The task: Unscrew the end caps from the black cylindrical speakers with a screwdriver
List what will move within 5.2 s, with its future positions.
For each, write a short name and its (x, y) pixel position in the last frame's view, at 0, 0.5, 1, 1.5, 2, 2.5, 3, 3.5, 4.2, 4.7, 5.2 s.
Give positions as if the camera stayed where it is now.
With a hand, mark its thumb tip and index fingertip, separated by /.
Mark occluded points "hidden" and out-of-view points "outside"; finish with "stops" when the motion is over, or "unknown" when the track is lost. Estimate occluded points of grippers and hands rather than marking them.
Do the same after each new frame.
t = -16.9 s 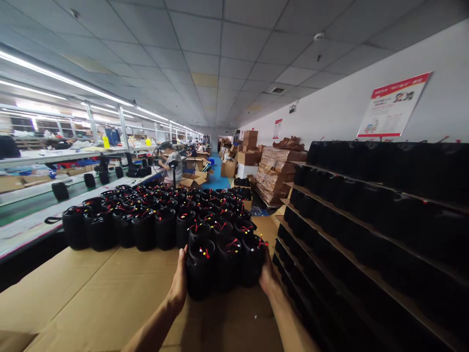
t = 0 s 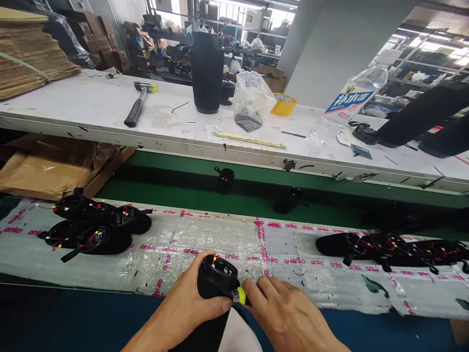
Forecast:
yellow and black utility knife: (243, 296) (244, 304) (241, 300) (247, 281) (237, 316) (235, 298) (218, 194) (216, 181) (259, 241) (258, 253) (233, 260)
black cylindrical speaker: (211, 301) (214, 310) (214, 308) (210, 302) (212, 299) (214, 296) (178, 230) (171, 231) stops
black cylindrical speaker: (225, 181) (225, 181) (225, 181) (225, 181) (225, 181) (225, 181) (225, 181) (195, 166) (200, 260) hidden hidden
left hand: (224, 299)/(219, 257) (226, 307)/(222, 264) (225, 303)/(217, 263) (215, 284)/(211, 254) (209, 287)/(210, 253) (220, 303)/(206, 251) (185, 235)/(173, 220) (177, 236)/(157, 222) (221, 250)/(225, 228) (213, 260)/(228, 251) (202, 257)/(203, 242)
right hand: (261, 300)/(247, 291) (267, 312)/(253, 308) (260, 309)/(250, 305) (236, 285)/(239, 277) (234, 281)/(225, 268) (228, 268)/(223, 264) (212, 198)/(215, 194) (210, 185)/(212, 182) (241, 247)/(242, 236) (239, 246)/(238, 237) (233, 265)/(227, 259)

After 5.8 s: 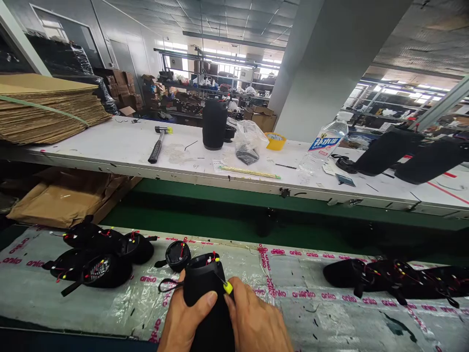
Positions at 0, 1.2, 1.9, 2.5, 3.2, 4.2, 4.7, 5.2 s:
yellow and black utility knife: (229, 289) (226, 305) (232, 311) (226, 312) (221, 329) (243, 317) (228, 338) (228, 339)
black cylindrical speaker: (207, 305) (200, 328) (199, 336) (198, 341) (193, 348) outside (199, 346) outside
left hand: (214, 287)/(210, 270) (208, 303)/(198, 273) (213, 311)/(203, 277) (206, 318)/(201, 286) (193, 320)/(192, 294) (186, 317)/(198, 314) (184, 300)/(201, 297) (191, 314)/(198, 299)
right hand: (231, 294)/(228, 285) (245, 317)/(228, 298) (253, 320)/(234, 301) (245, 325)/(229, 311) (242, 341)/(224, 320) (235, 325)/(235, 326) outside/(216, 319) unknown

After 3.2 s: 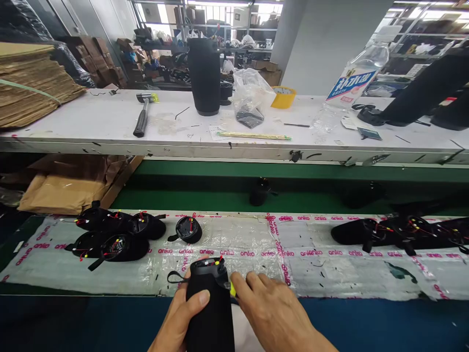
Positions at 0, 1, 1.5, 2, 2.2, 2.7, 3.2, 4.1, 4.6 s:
yellow and black utility knife: (234, 289) (253, 279) (241, 295) (241, 297) (241, 297) (246, 291) (253, 293) (254, 287) (244, 191)
black cylindrical speaker: (210, 306) (206, 310) (215, 303) (211, 313) (213, 315) (218, 317) (219, 314) (223, 306) (227, 233)
black cylindrical speaker: (259, 192) (259, 192) (259, 192) (259, 192) (259, 192) (259, 192) (259, 192) (259, 192) (236, 183)
left hand: (205, 286)/(203, 263) (199, 284)/(211, 279) (195, 269)/(212, 264) (203, 281)/(209, 267) (206, 282)/(213, 267) (222, 298)/(224, 266) (231, 304)/(229, 270) (235, 292)/(224, 255) (229, 243)/(220, 220)
right hand: (254, 297)/(236, 283) (246, 286)/(247, 287) (222, 319)/(228, 281) unknown

